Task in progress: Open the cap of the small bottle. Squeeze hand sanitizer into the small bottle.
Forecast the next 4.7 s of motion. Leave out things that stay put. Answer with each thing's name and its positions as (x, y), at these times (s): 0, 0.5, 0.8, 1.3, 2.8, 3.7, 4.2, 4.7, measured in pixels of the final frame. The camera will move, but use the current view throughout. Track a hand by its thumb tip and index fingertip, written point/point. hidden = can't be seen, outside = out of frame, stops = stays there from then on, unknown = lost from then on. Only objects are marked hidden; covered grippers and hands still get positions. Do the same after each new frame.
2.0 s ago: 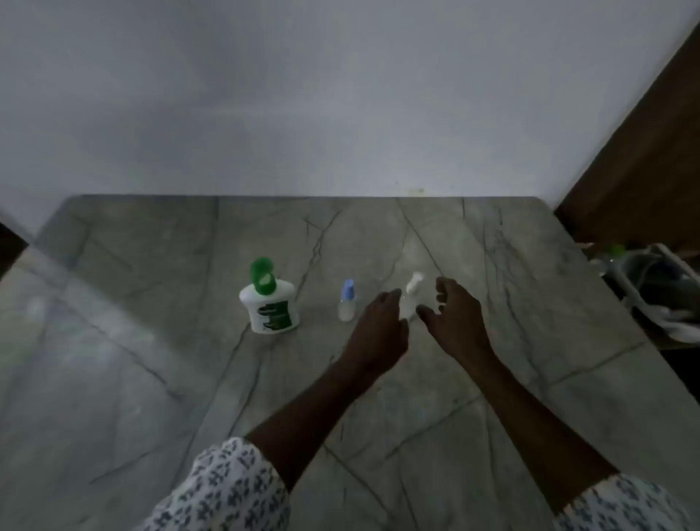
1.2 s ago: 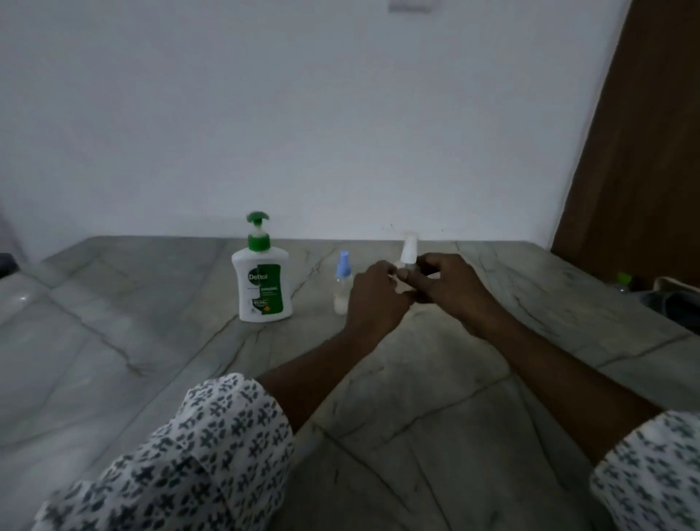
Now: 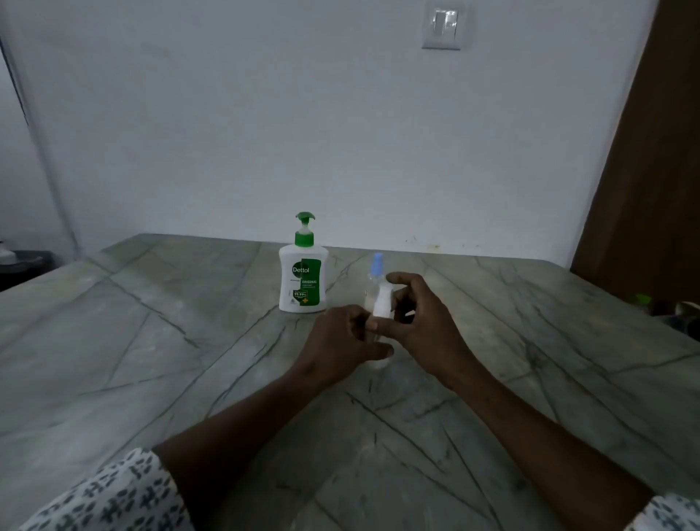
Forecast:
small clear plastic bottle: (378, 342) (380, 339) (380, 340) (382, 340) (388, 337) (388, 336) (389, 337) (394, 334)
white spray cap with tube: (384, 300) (386, 298) (386, 298) (387, 299) (424, 328) (427, 329) (425, 327) (423, 323)
left hand: (392, 348)/(375, 335) (396, 350)/(380, 331) (395, 349)/(381, 332) (395, 350)/(381, 330) (401, 351)/(384, 315) (394, 365)/(365, 305) (392, 364)/(369, 309) (398, 357)/(378, 300)
right hand: (367, 322)/(383, 278) (383, 307)/(383, 303) (373, 310)/(377, 303) (388, 307)/(381, 298) (433, 326)/(427, 314) (430, 331)/(435, 299) (430, 331)/(427, 310) (431, 325)/(428, 305)

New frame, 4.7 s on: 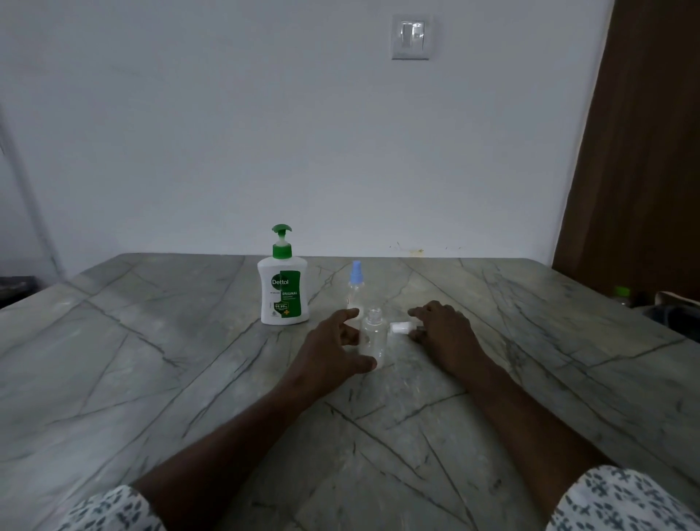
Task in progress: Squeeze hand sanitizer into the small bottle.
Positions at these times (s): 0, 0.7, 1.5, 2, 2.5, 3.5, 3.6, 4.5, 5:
white Dettol pump bottle with green top: (283, 287) (283, 286) (267, 317) (272, 320) (279, 325) (280, 326) (276, 330) (280, 336) (279, 337)
small clear plastic bottle: (373, 340) (372, 342) (372, 342) (370, 342) (338, 282) (360, 293) (362, 294) (364, 306) (363, 307)
left hand: (378, 363)/(357, 308) (289, 296)/(265, 270) (276, 267)/(258, 226) (275, 233)/(294, 286) (289, 241)/(301, 290) (321, 241)/(324, 294) (317, 239)/(327, 296) (325, 256)/(329, 288) (327, 258)/(332, 288)
right hand: (412, 329)/(409, 309) (424, 316)/(408, 288) (394, 330)/(381, 295) (364, 347)/(361, 316) (315, 293)/(325, 267) (339, 298)/(347, 272) (340, 302)/(348, 274) (341, 315)/(351, 283) (342, 317)/(353, 284)

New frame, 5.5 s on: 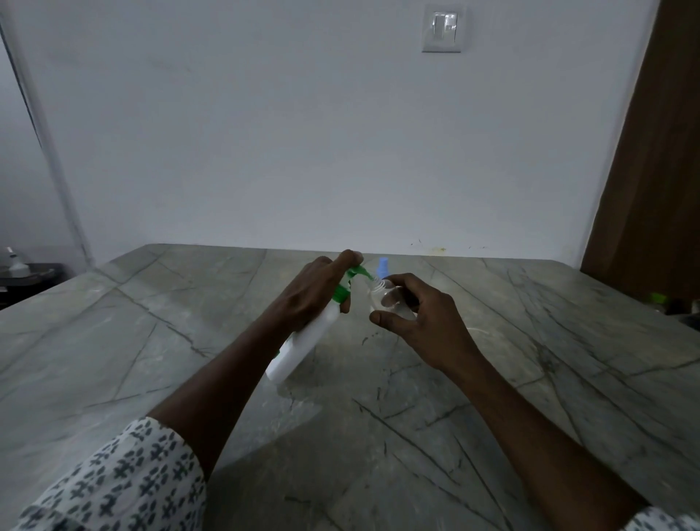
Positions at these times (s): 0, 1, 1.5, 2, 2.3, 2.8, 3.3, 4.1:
right hand: (370, 313)/(382, 279) (368, 314)/(382, 278) (368, 315)/(382, 279) (367, 316)/(381, 280) (363, 320)/(378, 284) (371, 312)/(371, 291) stops

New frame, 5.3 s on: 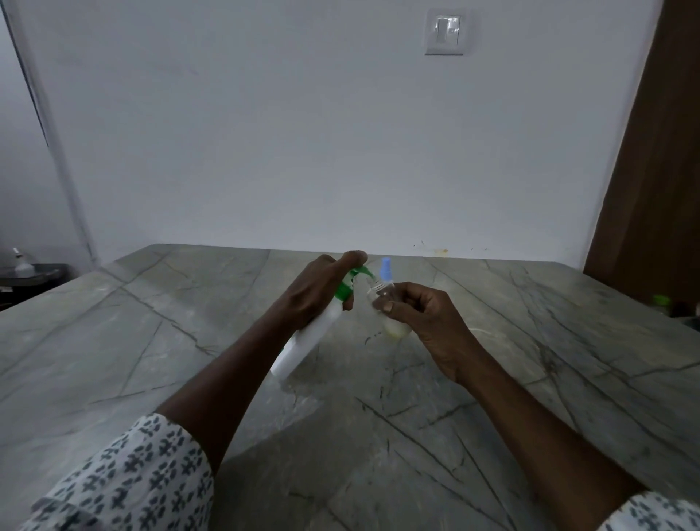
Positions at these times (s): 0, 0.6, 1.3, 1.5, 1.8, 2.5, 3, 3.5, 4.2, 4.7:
left hand: (361, 253)/(356, 299) (358, 245)/(357, 289) (355, 251)/(354, 292) (359, 254)/(355, 296) (362, 246)/(358, 298) (347, 240)/(360, 282) (350, 248)/(354, 284) (360, 256)/(358, 293) (362, 262)/(363, 289) (361, 263)/(363, 286)
right hand: (380, 302)/(376, 294) (378, 293)/(374, 283) (379, 297)/(374, 287) (380, 300)/(375, 290) (385, 297)/(379, 286) (376, 289)/(369, 280) (381, 289)/(375, 275) (390, 298)/(384, 288) (388, 310)/(382, 297) (390, 310)/(383, 294)

